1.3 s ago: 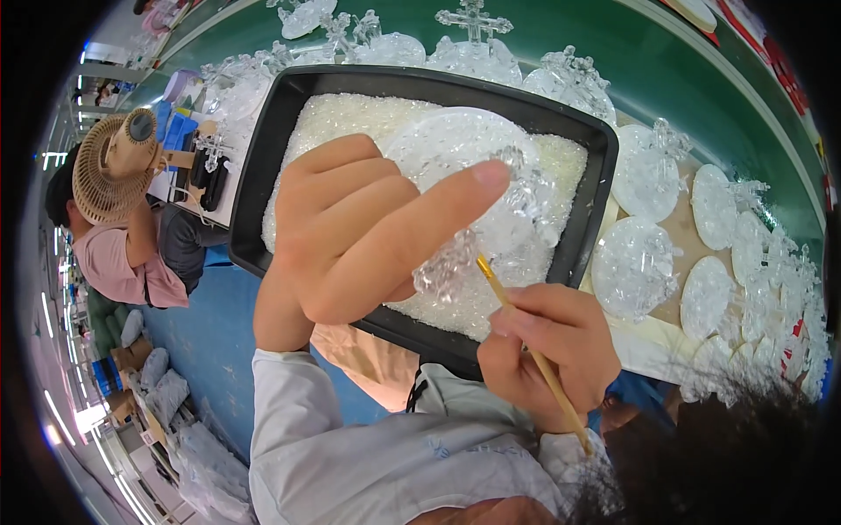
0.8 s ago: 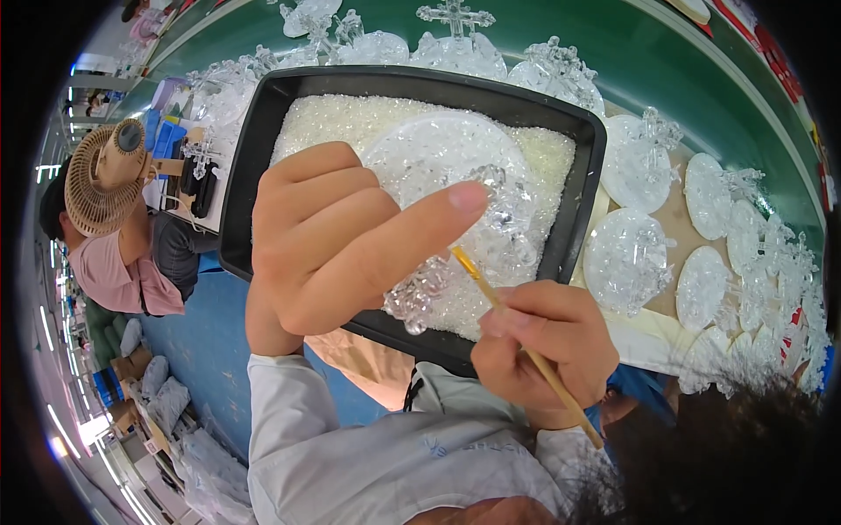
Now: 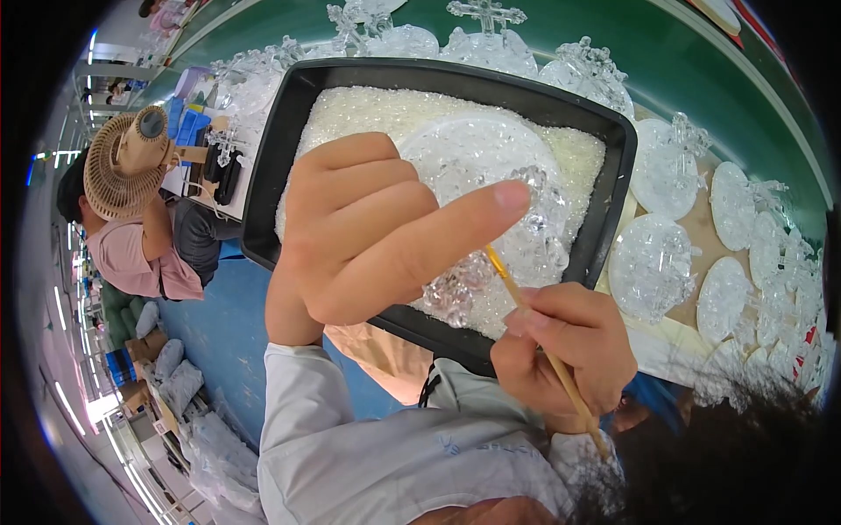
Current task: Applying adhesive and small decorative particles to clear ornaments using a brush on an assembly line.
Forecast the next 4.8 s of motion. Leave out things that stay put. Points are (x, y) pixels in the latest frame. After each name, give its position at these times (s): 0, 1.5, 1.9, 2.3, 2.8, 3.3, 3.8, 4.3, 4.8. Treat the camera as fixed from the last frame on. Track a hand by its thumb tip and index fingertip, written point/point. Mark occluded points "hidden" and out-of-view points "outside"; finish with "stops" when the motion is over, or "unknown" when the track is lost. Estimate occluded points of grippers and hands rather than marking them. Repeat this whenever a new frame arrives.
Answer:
thin wooden paintbrush: (547, 350) (572, 329) (574, 333) (579, 338) (571, 353) (561, 367) (577, 365) (551, 363) (562, 364)
clear cross ornament on round base: (484, 203) (487, 231) (484, 235) (476, 231) (468, 222) (472, 214) (496, 213) (497, 221) (507, 229)
left hand: (454, 215)/(484, 180) (447, 194)/(474, 138) (449, 191)/(463, 146) (448, 185)/(430, 156) (453, 213)/(437, 161) (449, 225)/(436, 157) (432, 212)/(428, 149) (414, 211)/(405, 157) (420, 220)/(426, 165)
right hand: (505, 325)/(523, 320) (541, 297)/(569, 299) (552, 298)/(569, 302) (544, 324)/(577, 321) (558, 320)/(570, 322) (523, 336)/(551, 334) (550, 339)/(566, 338) (527, 334)/(539, 336) (511, 330)/(548, 326)

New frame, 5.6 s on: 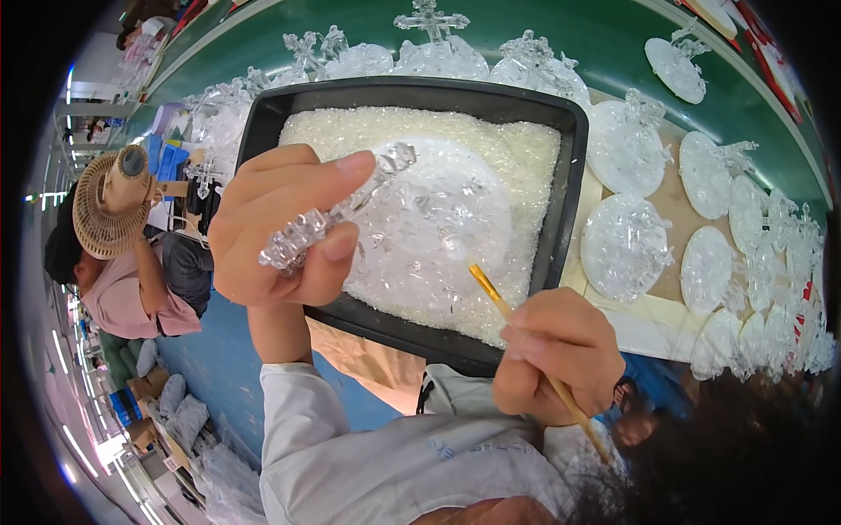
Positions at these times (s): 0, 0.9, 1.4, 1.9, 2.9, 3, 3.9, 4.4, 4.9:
thin wooden paintbrush: (540, 362) (554, 358) (572, 354) (631, 368) hidden hidden (474, 184) (462, 221) (419, 149)
clear cross ornament on round base: (415, 226) (422, 233) (404, 260) (424, 286) outside stops
clear cross ornament on round base: (675, 67) (675, 67) (675, 67) (675, 67) (785, 96) hidden (464, 208) (443, 208) (462, 217)
left hand: (352, 230)/(325, 190) (286, 252)/(265, 165) (255, 288)/(251, 181) (259, 270)/(286, 195) outside/(541, 0) (504, 97)/(488, 83) (411, 261)/(413, 157) (415, 269)/(394, 178) (430, 275)/(408, 189)
right hand: (512, 348)/(529, 343) (515, 344)/(548, 350) (539, 361)/(568, 355) (616, 367)/(639, 363) unknown

